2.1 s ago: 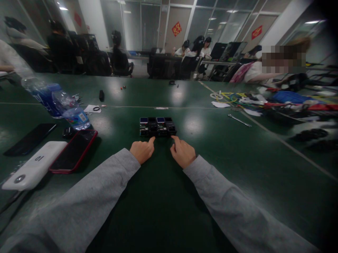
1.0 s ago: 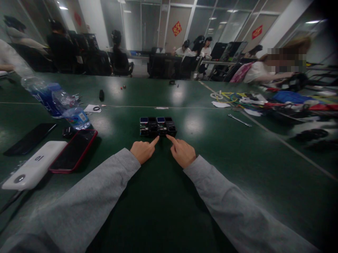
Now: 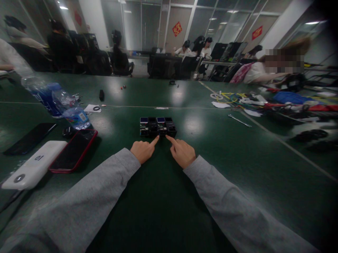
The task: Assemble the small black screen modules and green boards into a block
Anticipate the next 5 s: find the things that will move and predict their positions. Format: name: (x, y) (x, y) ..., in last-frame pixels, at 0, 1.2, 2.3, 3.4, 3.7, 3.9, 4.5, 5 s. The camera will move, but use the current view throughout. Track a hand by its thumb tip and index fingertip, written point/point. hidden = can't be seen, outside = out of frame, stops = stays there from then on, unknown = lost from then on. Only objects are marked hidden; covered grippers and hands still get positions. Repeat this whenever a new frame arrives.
left hand: (154, 147)/(159, 135) (154, 146)/(158, 136) (155, 146)/(159, 135) (135, 122)/(135, 118) (133, 114)/(135, 113) (134, 113)/(140, 113) (138, 113)/(144, 114) (131, 114)/(137, 113)
right hand: (174, 145)/(168, 136) (173, 146)/(166, 135) (174, 146)/(166, 136) (178, 128)/(181, 120) (178, 117)/(175, 115) (174, 117)/(170, 114) (173, 117)/(170, 114) (188, 113)/(175, 115)

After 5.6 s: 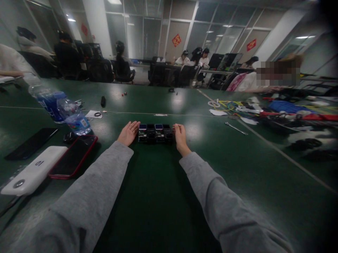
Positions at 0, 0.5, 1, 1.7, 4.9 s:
left hand: (132, 122)/(137, 120) (133, 122)/(138, 121) (133, 127)/(132, 127) (136, 135)/(137, 135) (137, 134)/(138, 134)
right hand: (175, 124)/(174, 126) (174, 128)/(177, 132) stops

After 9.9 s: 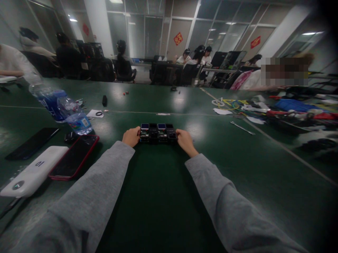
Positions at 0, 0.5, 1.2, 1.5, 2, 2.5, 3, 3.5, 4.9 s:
right hand: (180, 136)/(175, 137) (180, 136)/(175, 137) (180, 136)/(175, 137) (180, 136)/(175, 137) (180, 136)/(175, 137) (180, 136)/(175, 137) (182, 134)/(177, 133) (170, 129)/(172, 125) (176, 128)/(176, 124)

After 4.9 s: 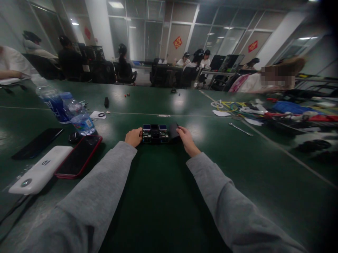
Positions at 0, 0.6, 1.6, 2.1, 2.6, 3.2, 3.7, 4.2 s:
black plastic module case: (174, 132) (177, 130) (240, 161) (333, 207) stops
green circuit board with screen: (163, 134) (163, 134) (163, 134) (163, 134) (163, 134) (168, 131) (169, 130) (174, 130)

